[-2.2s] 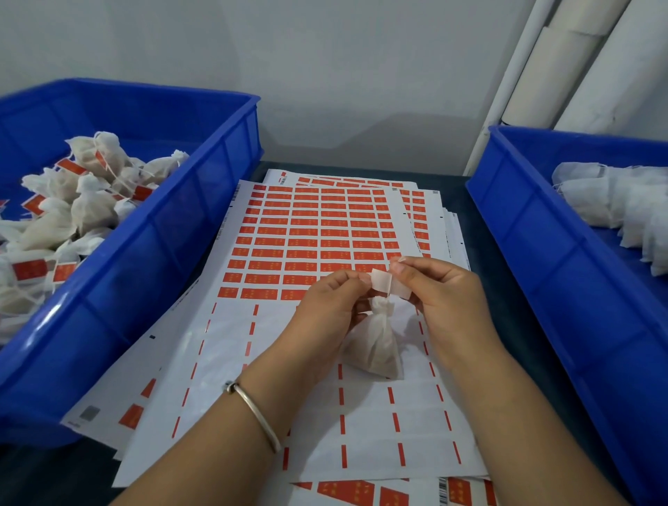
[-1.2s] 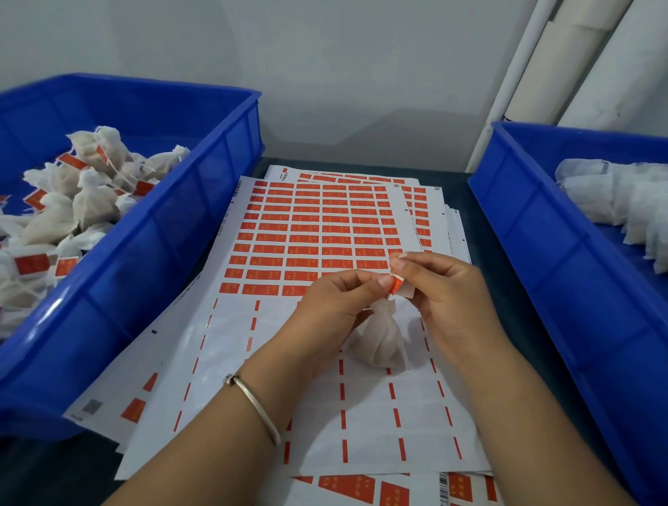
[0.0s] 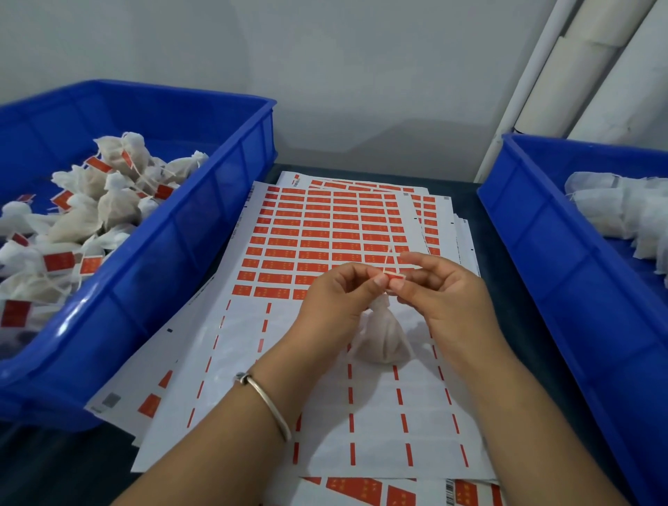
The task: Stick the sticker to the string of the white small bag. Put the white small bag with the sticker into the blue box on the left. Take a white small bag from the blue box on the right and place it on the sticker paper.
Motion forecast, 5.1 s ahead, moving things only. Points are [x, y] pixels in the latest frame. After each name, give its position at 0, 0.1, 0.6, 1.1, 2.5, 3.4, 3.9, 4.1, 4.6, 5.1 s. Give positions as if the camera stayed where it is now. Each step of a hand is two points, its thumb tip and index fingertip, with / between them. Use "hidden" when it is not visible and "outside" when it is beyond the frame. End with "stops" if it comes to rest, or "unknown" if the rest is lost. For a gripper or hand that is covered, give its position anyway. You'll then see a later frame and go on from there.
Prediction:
small white drawstring bag: [381, 335] [382, 336] [319, 237] [28, 184] hidden hidden [66, 257] stops
red and white sticker: [394, 283] [394, 284] [334, 191] [19, 101] hidden hidden hidden hidden hidden hidden
small white drawstring bag: [599, 211] [599, 211] [599, 211] hidden [602, 205] [633, 129] [389, 230] [378, 260] [389, 278] [392, 300]
left hand: [384, 273]/[390, 274] [385, 275]/[391, 276] [317, 173]/[320, 176] outside/[5, 96] [440, 308]/[422, 270] [432, 306]/[417, 270] [395, 246]/[361, 191] [362, 259]/[361, 244] [371, 289]/[378, 274] [351, 270]/[354, 259]
right hand: [392, 274]/[403, 256] [390, 276]/[403, 257] [367, 298]/[375, 270] [355, 313]/[359, 295] [612, 213]/[611, 208] [608, 128]/[630, 106] [377, 247]/[396, 197] [364, 269]/[386, 231] [358, 287]/[358, 262] [387, 272]/[384, 266]

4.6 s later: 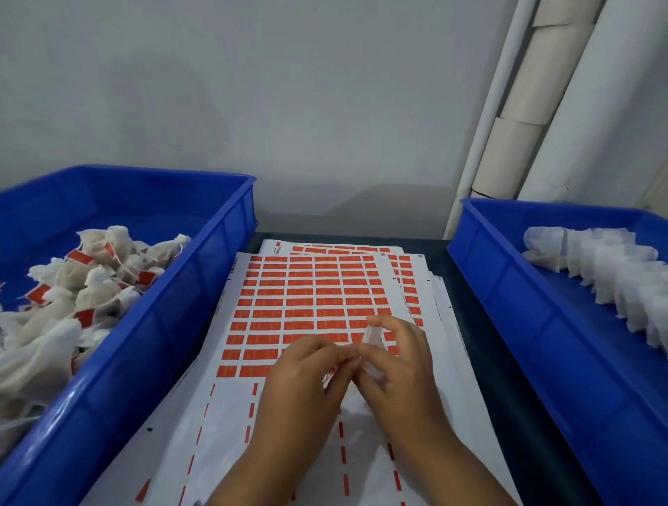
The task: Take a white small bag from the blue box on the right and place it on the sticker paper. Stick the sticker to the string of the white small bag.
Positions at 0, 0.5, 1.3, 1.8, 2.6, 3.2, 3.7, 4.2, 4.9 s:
small white drawstring bag: [373, 352] [379, 375] [404, 369] [380, 372] [365, 384] [354, 376] [369, 380] [379, 382] [376, 386]
left hand: [356, 368]/[362, 349] [335, 348]/[337, 335] [328, 338]/[334, 345] [372, 369]/[381, 368] [351, 340]/[354, 353] [346, 336]/[352, 350] [352, 357]/[349, 346] [366, 355]/[375, 345] [327, 337]/[326, 333]
right hand: [344, 366]/[342, 337] [371, 347]/[367, 340] [379, 368]/[366, 339] [354, 370]/[349, 373] [340, 376]/[350, 362] [348, 373]/[354, 352] [353, 356]/[354, 360] [364, 348]/[352, 344] [355, 370]/[357, 346]

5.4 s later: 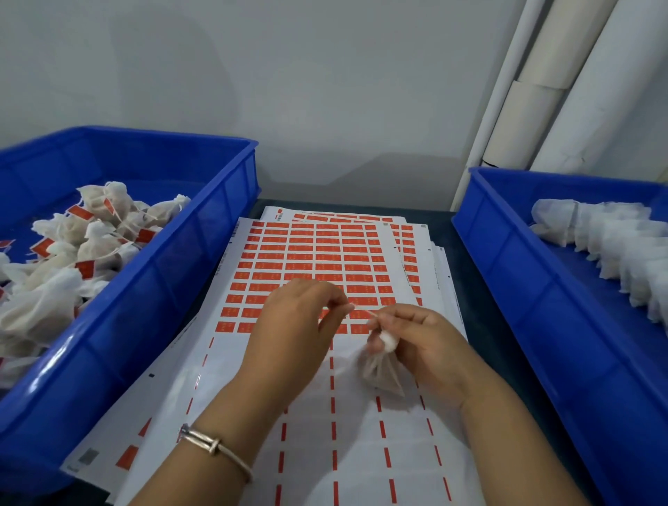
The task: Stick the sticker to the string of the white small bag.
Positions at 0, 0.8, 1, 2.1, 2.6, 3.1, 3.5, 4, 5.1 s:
small white drawstring bag: [382, 368] [402, 358] [397, 356] [399, 357] [399, 357] [397, 351] [346, 364] [366, 379] [374, 380]
red and white sticker: [349, 329] [349, 329] [349, 329] hidden [364, 330] [335, 298] [352, 294] [382, 316] [396, 324]
left hand: [347, 302]/[347, 296] [377, 335]/[352, 304] [376, 334]/[356, 308] [373, 323]/[366, 321] [359, 313]/[357, 319] [327, 286]/[336, 296] [336, 285]/[347, 286] [364, 298]/[378, 303] [375, 310]/[395, 316]
right hand: [376, 310]/[361, 321] [400, 303]/[387, 314] [398, 303]/[385, 313] [396, 305]/[384, 315] [395, 303]/[382, 314] [395, 295]/[397, 303] [372, 321]/[369, 313] [383, 306]/[387, 300] [393, 298]/[397, 301]

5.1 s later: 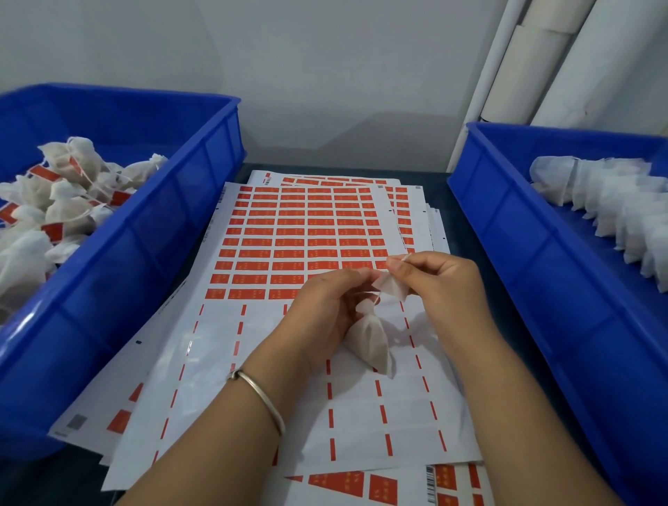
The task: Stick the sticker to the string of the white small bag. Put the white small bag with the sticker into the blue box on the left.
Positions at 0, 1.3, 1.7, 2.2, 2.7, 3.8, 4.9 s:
small white drawstring bag: [368, 339] [365, 335] [366, 335] [296, 233] [125, 159] [107, 154] [107, 154]
red and white sticker: [390, 284] [377, 285] [374, 285] [285, 152] [108, 108] [127, 154] [127, 154]
small white drawstring bag: [552, 174] [552, 174] [552, 174] [552, 174] hidden [559, 165] [582, 113]
left hand: [368, 270]/[390, 275] [373, 277]/[369, 264] [373, 275]/[372, 277] [271, 141]/[272, 148] [98, 103]/[100, 122] [416, 293]/[402, 262] [418, 294]/[407, 266]
right hand: [387, 256]/[392, 259] [374, 273]/[386, 239] [375, 269]/[385, 239] [369, 272]/[362, 269] [358, 287]/[351, 284] [549, 165]/[554, 174] [580, 104]/[579, 116]

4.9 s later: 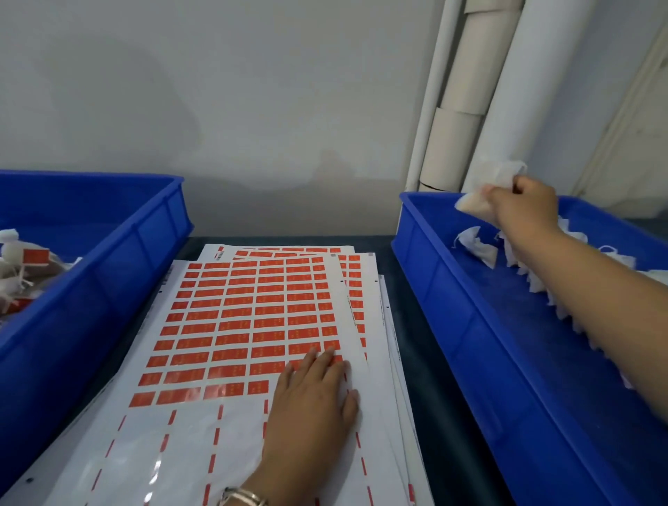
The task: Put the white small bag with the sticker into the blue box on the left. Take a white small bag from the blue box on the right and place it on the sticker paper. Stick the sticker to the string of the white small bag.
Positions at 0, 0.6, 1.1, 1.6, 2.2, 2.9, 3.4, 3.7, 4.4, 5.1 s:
small white drawstring bag: [490, 191] [260, 381] [256, 426] [247, 426] [248, 432] [257, 454] [231, 422] [238, 441] [294, 377] [260, 410]
left hand: [357, 379]/[347, 345] [267, 344]/[266, 340] [262, 364]/[259, 372] [256, 363]/[254, 373] [270, 382]/[264, 378] [281, 401]/[282, 404] [232, 360]/[239, 359] [192, 352]/[215, 348] [273, 391]/[272, 392] [246, 364]/[246, 383]
right hand: [484, 185]/[486, 195] [260, 363]/[252, 358] [277, 350]/[270, 345] [265, 355]/[263, 344] [266, 367]/[259, 361] [315, 338]/[308, 329] [197, 430]/[217, 375] [223, 406]/[213, 421] [268, 373]/[272, 354] [230, 414]/[240, 395]

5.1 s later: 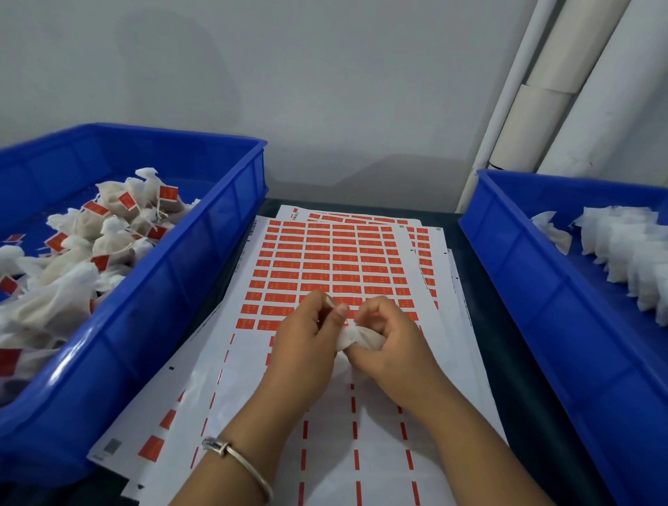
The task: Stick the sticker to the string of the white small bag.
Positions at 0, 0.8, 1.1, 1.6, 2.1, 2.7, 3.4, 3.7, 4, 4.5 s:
small white drawstring bag: [360, 340] [354, 358] [379, 359] [378, 347] [388, 346] [382, 351] [362, 379] [391, 366] [384, 365] [380, 365]
left hand: [346, 301]/[347, 316] [324, 300]/[328, 303] [343, 342]/[358, 326] [366, 326]/[367, 322] [368, 320]/[358, 291] [369, 329]/[365, 336] [345, 308]/[350, 306] [334, 293]/[329, 282] [363, 332]/[338, 305] [361, 336]/[342, 313]
right hand: [333, 340]/[346, 323] [340, 332]/[336, 347] [369, 343]/[342, 321] [366, 329]/[348, 305] [366, 328]/[360, 307] [358, 329]/[349, 319] [351, 336]/[331, 321] [377, 301]/[361, 307] [374, 305]/[370, 301] [371, 308]/[369, 303]

